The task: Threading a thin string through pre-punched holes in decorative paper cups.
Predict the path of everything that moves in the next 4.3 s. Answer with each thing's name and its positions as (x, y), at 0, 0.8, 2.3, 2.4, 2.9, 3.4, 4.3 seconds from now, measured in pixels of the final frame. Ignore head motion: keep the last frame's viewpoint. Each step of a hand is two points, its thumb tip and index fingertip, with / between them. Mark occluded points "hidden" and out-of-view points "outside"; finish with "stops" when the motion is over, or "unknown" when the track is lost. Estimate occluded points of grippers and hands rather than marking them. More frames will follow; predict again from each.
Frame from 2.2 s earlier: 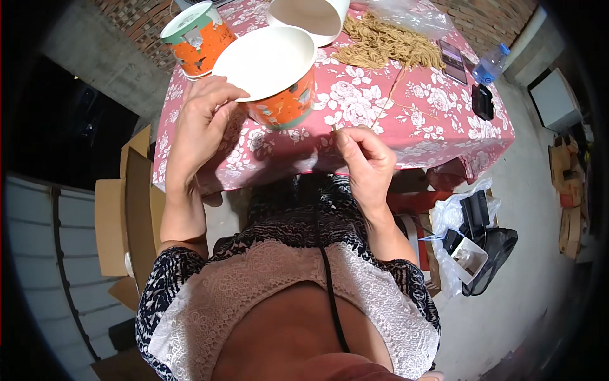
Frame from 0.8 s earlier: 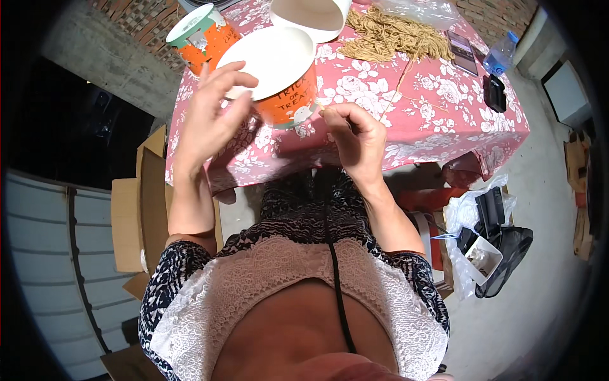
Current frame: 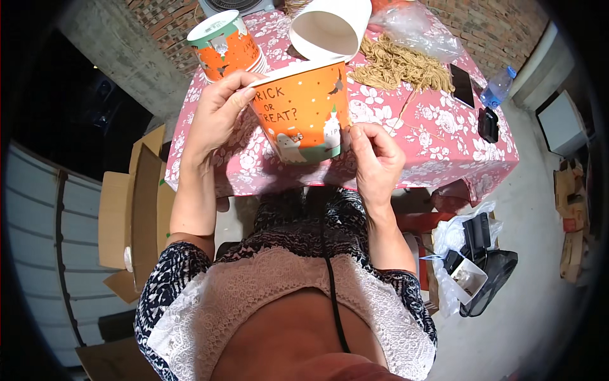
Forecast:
orange Halloween paper cup: (304, 110) (269, 120) (306, 94) (306, 94) (305, 92) stops
thin tan string: (346, 128) hidden (330, 107) (331, 107) (324, 103) stops
left hand: (253, 89)/(263, 87) (229, 105)/(234, 92) (289, 121)/(289, 112) (293, 121)/(291, 111) (293, 122)/(291, 112) (295, 121)/(290, 110) (291, 121)/(286, 112)
right hand: (353, 130)/(350, 128) (304, 75)/(306, 75) (325, 115)/(329, 117) (326, 115)/(330, 117) (322, 81)/(316, 72) (312, 110)/(312, 111) (302, 117)/(302, 119)

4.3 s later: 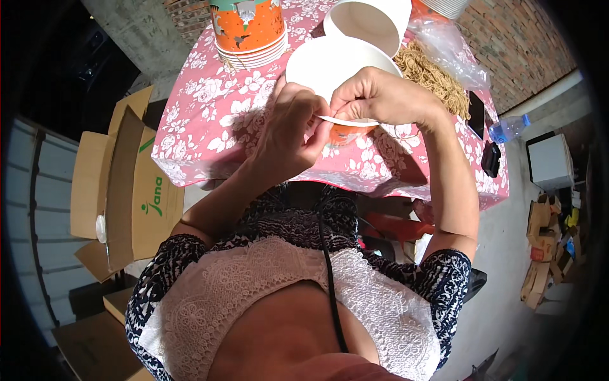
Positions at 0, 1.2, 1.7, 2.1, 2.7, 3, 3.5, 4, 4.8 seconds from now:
thin tan string: (360, 107) (360, 107) (360, 107) (360, 107) (360, 107) (360, 107) (360, 107) (360, 107) (362, 132)
left hand: (320, 121)/(322, 112) (150, 128)/(240, 57) (162, 130)/(247, 60) (163, 139)/(247, 63) (165, 144)/(256, 69) (175, 143)/(251, 75) (179, 139)/(254, 72) (317, 136)/(308, 159) (320, 118)/(325, 96)
right hand: (336, 121)/(333, 121) (329, 152)/(306, 111) (320, 156)/(295, 119) (312, 161)/(284, 126) (320, 142)/(304, 93) (321, 139)/(305, 89) (310, 150)/(290, 106) (336, 154)/(335, 111) (375, 159)/(371, 150)

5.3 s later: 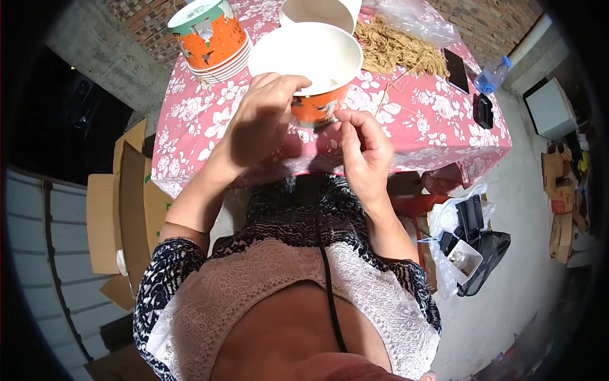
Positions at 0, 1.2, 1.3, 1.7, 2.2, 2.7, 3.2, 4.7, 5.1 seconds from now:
thin tan string: (334, 107) (327, 110) (330, 110) (330, 104) (331, 105) (329, 104) (328, 115) (351, 77) (352, 74)
left hand: (289, 97)/(304, 85) (293, 76)/(291, 79) (282, 63)/(278, 67) (289, 66)/(285, 65) (311, 79)/(314, 77) (324, 102)/(326, 103) (330, 71)/(317, 79) (344, 85)/(339, 80) (340, 91)/(338, 84)
right hand: (346, 125)/(339, 115) (330, 123)/(329, 125) (331, 120)/(332, 125) (330, 114)/(334, 123) (330, 114)/(335, 124) (327, 107)/(331, 116) (327, 144)/(329, 142) (345, 98)/(346, 92) (361, 87)/(357, 72)

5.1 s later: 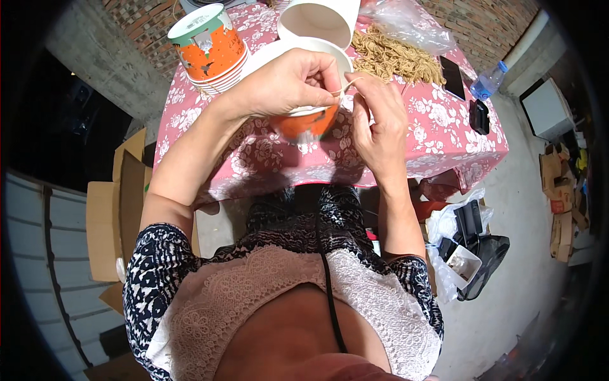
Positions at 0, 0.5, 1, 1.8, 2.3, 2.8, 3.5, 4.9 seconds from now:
orange Halloween paper cup: (300, 93) (301, 91) (302, 87) (302, 90) (303, 90) (303, 90) (302, 90) (276, 92)
thin tan string: (349, 85) (347, 83) (343, 90) (336, 104) (347, 100) (347, 113) (335, 108) (325, 97)
left hand: (338, 103)/(336, 96) (336, 93)/(333, 90) (334, 97)/(332, 91) (322, 92)/(319, 89) (336, 103)/(336, 96) (338, 111)/(334, 105) (310, 86)/(308, 91) (269, 136)/(274, 121)
right hand: (358, 98)/(354, 84) (353, 92)/(348, 73) (345, 102)/(339, 92) (345, 118)/(349, 114) (348, 103)/(342, 110) (354, 104)/(339, 113) (355, 137)/(354, 139) (461, 115)/(447, 104)

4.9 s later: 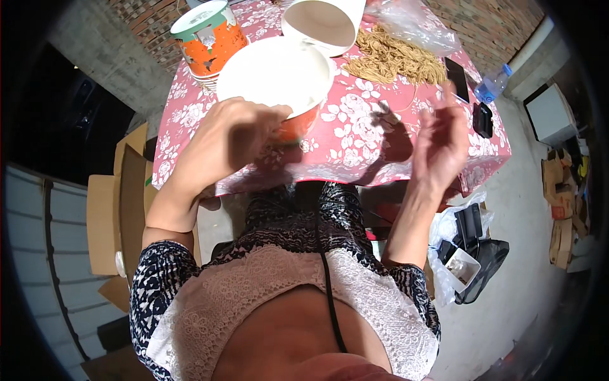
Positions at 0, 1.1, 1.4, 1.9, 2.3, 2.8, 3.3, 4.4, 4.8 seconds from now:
thin tan string: (328, 95) (339, 98) (329, 128) (322, 92) (320, 45) hidden hidden hidden (336, 47)
left hand: (271, 133)/(276, 118) (337, 143)/(333, 140) (317, 155)/(312, 156) (260, 111)/(261, 103) (247, 78)/(252, 72) (261, 65)/(270, 63) (258, 53)/(278, 38) (276, 57)/(279, 44) (254, 47)/(261, 51)
right hand: (466, 118)/(452, 106) (362, 119)/(349, 112) (341, 149)/(344, 129) (370, 123)/(361, 118) (382, 79)/(374, 66) (321, 69)/(316, 49) (329, 57)/(324, 41) (321, 57)/(322, 51) (350, 40)/(342, 34)

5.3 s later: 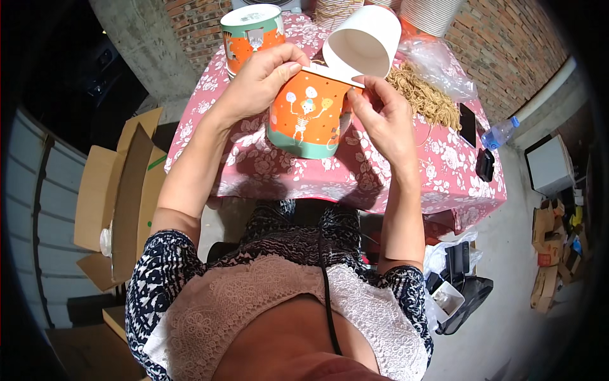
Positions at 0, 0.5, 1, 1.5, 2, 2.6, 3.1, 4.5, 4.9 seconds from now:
orange Halloween paper cup: (310, 110) (321, 103) (310, 106) stops
thin tan string: (350, 70) (322, 60) (350, 101) (353, 103) (352, 104) (353, 106) (349, 104) (351, 98) (352, 96)
left hand: (299, 66)/(305, 71) (300, 80)/(305, 82) (324, 119)/(327, 119) (324, 126)/(317, 128) (322, 127)/(324, 127) (333, 133)/(331, 133) (322, 127)/(322, 127) (321, 116)/(320, 118) (321, 122)/(321, 122)
right hand: (354, 95)/(356, 87) (347, 104)/(359, 95) (333, 130)/(343, 118) (329, 132)/(340, 121) (330, 134)/(341, 120) (336, 132)/(346, 121) (329, 129)/(337, 118) (331, 123)/(341, 110) (330, 124)/(340, 111)

